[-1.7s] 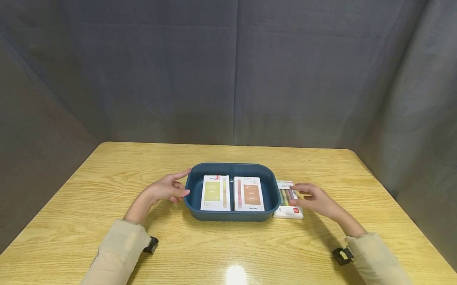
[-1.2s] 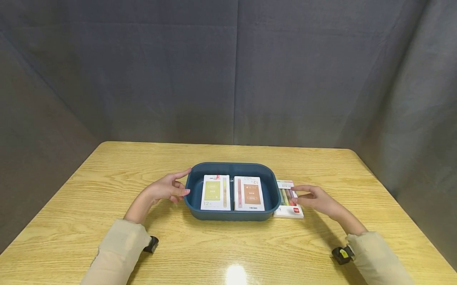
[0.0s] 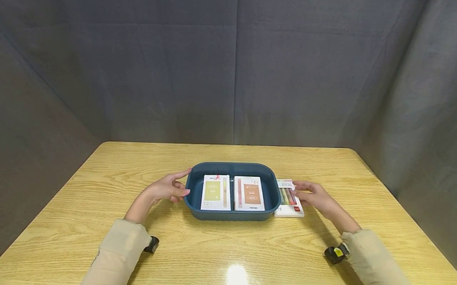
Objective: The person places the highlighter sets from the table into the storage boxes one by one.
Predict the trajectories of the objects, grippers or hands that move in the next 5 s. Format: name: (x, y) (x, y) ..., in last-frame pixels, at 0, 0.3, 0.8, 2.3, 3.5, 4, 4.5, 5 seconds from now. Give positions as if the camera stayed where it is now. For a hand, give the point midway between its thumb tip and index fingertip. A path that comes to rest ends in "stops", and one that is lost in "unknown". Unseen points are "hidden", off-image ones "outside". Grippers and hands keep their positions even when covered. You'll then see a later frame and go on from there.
multicolor highlighter box with window: (288, 198) (289, 197) (288, 194) (292, 189) (297, 178) (289, 176) (276, 180) hidden
right hand: (290, 185) (293, 184) (295, 185) (299, 182) (306, 173) (299, 171) (287, 174) unknown

